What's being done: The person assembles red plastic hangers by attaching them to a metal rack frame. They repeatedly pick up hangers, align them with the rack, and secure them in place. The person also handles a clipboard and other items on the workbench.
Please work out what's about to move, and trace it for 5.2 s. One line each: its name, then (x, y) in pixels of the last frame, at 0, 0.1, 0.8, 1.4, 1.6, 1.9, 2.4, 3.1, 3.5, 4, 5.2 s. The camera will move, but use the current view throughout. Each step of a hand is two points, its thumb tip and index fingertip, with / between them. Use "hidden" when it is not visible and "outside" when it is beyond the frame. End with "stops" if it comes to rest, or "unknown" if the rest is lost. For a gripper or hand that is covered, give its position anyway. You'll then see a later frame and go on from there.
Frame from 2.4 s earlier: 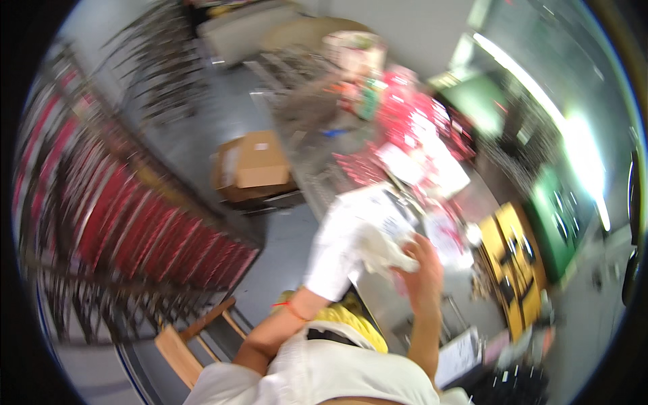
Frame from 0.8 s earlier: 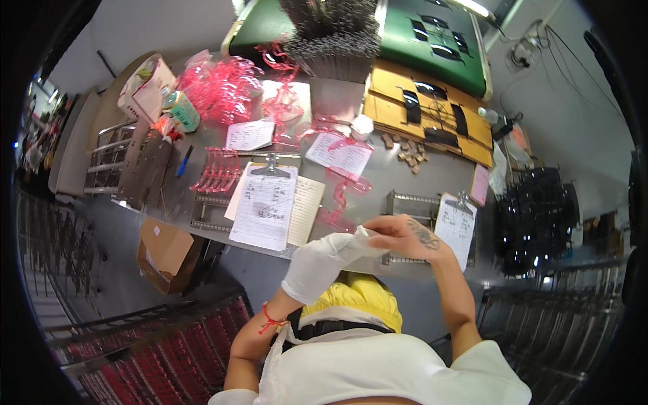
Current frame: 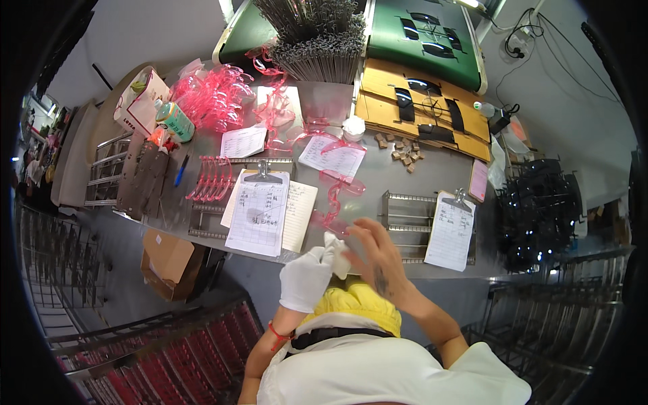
left hand: (332, 254)/(326, 255) (341, 261)/(340, 261) (391, 296)/(384, 296) (414, 300)/(411, 297) (423, 307)/(419, 304) (379, 265)/(375, 275) (375, 282)/(365, 286) (370, 266)/(362, 269) (334, 197)/(310, 178) (300, 203)/(291, 182) (287, 225)/(280, 204)
right hand: (350, 251)/(353, 234) (349, 269)/(351, 258) (344, 235)/(326, 234) (346, 257)/(333, 220) (376, 192)/(358, 182) (365, 169)/(368, 145) (355, 170)/(345, 161) (345, 209)/(363, 219) (335, 275)/(340, 269) (330, 307)/(334, 300) (328, 319)/(331, 311)

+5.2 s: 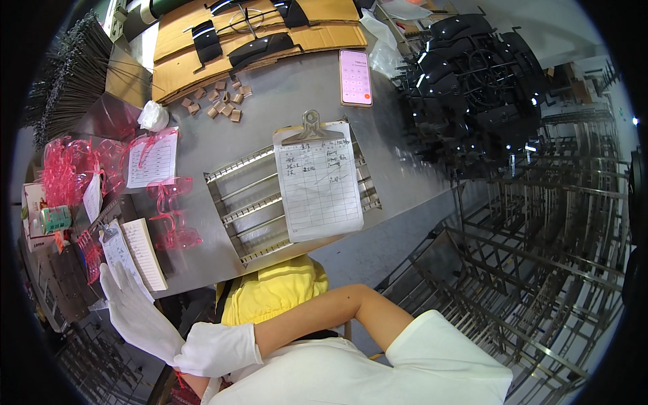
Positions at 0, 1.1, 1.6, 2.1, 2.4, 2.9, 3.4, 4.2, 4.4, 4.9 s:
clipboard with sparsely filled form: (318, 180) (318, 180) (318, 180) (318, 180) (318, 176) (170, 348) (167, 399) (165, 382) (163, 379) (167, 367)
left hand: (113, 306)/(104, 283) (118, 312)/(110, 289) (119, 311)/(111, 289) (235, 242)/(234, 230) (294, 230)/(293, 212) (220, 389)/(196, 370) outside outside/(201, 402) outside/(198, 398) (208, 398)/(198, 383)
right hand: (195, 367)/(193, 359) (196, 371)/(194, 364) (195, 372)/(194, 364) (290, 260)/(293, 235) (345, 210)/(366, 176) (238, 374)/(209, 342) outside/(176, 395) (204, 375)/(197, 365) (198, 368)/(196, 363) (182, 349)/(184, 343)

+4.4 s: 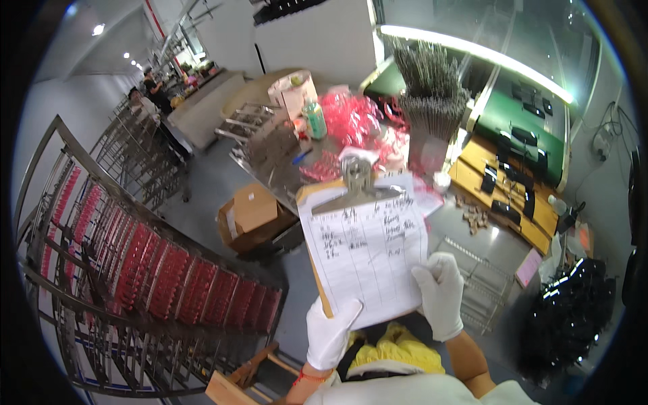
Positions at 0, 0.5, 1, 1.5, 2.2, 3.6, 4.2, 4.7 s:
clipboard with sparsely filled form: (366, 250) (355, 253) (344, 280) (387, 288) (380, 290) (356, 262) (376, 239) (353, 200)
pair of green citrus fruits: hidden hidden hidden hidden (206, 165) (206, 165) (241, 146) (250, 151)
left hand: (356, 304)/(348, 283) (341, 292)/(339, 283) (325, 307)/(326, 293) (370, 318)/(366, 301) (363, 323)/(358, 302) (257, 227)/(262, 214) (241, 190)/(249, 179) (235, 186)/(252, 179)
right hand: (414, 271)/(425, 267) (400, 261)/(407, 261) (381, 290)/(384, 284) (409, 321)/(419, 313) (404, 326)/(416, 321) (365, 214)/(361, 210) (400, 197)/(409, 191) (382, 170)/(385, 173)

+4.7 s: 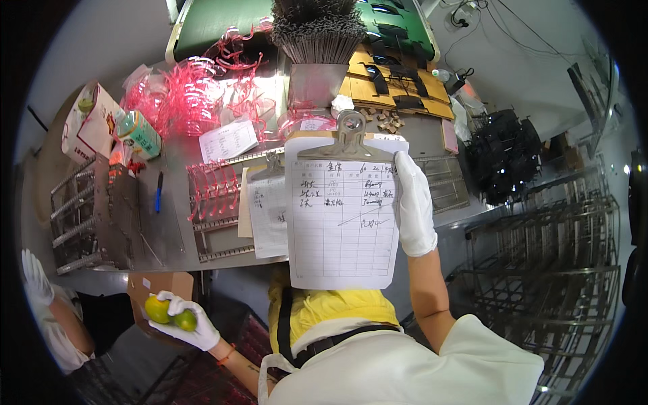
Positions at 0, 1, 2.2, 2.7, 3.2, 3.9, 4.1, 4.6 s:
clipboard with sparsely filled form: (343, 210) (377, 215) (415, 200) (416, 181) (391, 168) (449, 181) stops
clipboard with smudged form: (268, 210) (268, 210) (268, 210) (268, 210) (268, 210) (268, 210) (268, 210) (285, 211)
pair of green citrus fruits: (170, 314) (190, 282) (154, 157) (154, 175) stops
left hand: (155, 321)/(154, 289) (172, 275)/(181, 263) (175, 156)/(165, 138) (384, 228)/(374, 211) (388, 209)/(379, 196) (261, 276)/(242, 269) (251, 264)/(238, 259) (259, 247)/(270, 253)
right hand: (405, 159)/(379, 152) (439, 165)/(411, 158) (467, 183)/(449, 166) (447, 169)/(458, 143) (425, 204)/(413, 191) (446, 182)/(449, 166) (339, 228)/(327, 203) (316, 238)/(310, 219)

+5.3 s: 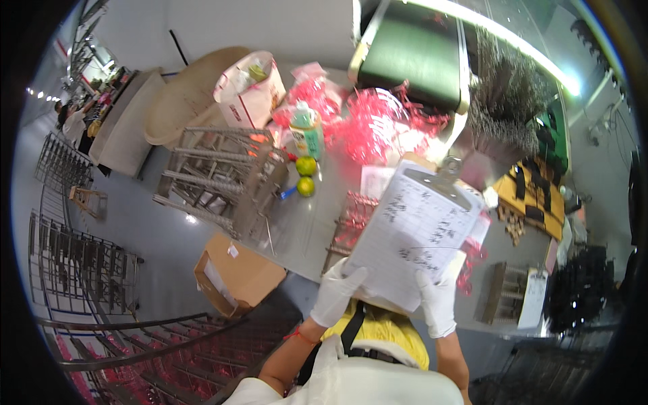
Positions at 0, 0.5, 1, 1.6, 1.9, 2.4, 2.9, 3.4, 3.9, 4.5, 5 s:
clipboard with smudged form: (415, 236) (221, 78) (249, 92) (246, 82) stops
blue and white notebook: (456, 265) (456, 265) (433, 272) (418, 274) (411, 274) (381, 285) (183, 202) (209, 143) stops
left hand: (363, 267)/(364, 257) (186, 108)/(192, 108) (232, 104)/(231, 104) (340, 213)/(353, 211) (408, 275)/(401, 275) (384, 305)/(379, 294) (169, 234)/(179, 225) (187, 156)/(180, 149) (359, 276)/(375, 268) (343, 270)/(352, 256) (330, 260)/(339, 248)
right hand: (419, 272)/(426, 252) (390, 270)/(380, 265) (444, 279)/(438, 274) (439, 296)/(441, 293) (429, 295)/(431, 290) (401, 306)/(399, 293) (311, 285)/(302, 278) (351, 285)/(347, 278) (435, 160)/(445, 156) (411, 102)/(419, 98) (408, 111)/(418, 115)

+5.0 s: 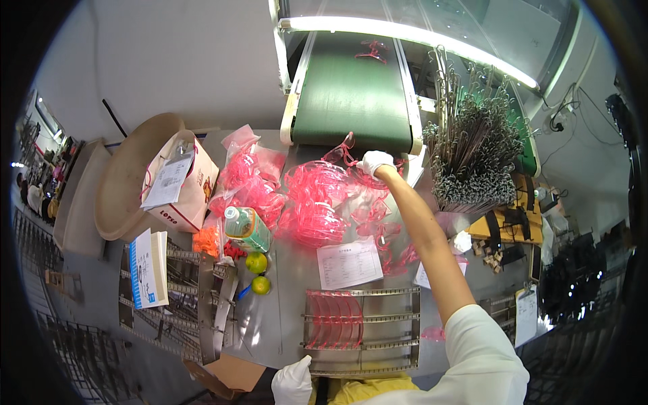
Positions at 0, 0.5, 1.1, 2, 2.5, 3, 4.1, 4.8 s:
red translucent plastic hanger piece: (354, 157) (340, 114) (364, 338) (477, 331) (424, 368) outside (408, 290) (281, 360)
left hand: (306, 368)/(311, 358) (310, 364)/(311, 353) (382, 363)/(395, 352) (511, 384)/(532, 373) outside unknown
right hand: (354, 165)/(366, 165) (354, 127)/(350, 141) (407, 392)/(426, 376) (460, 396)/outside outside (473, 391)/outside (477, 346)/(510, 358) (363, 301)/(366, 303)

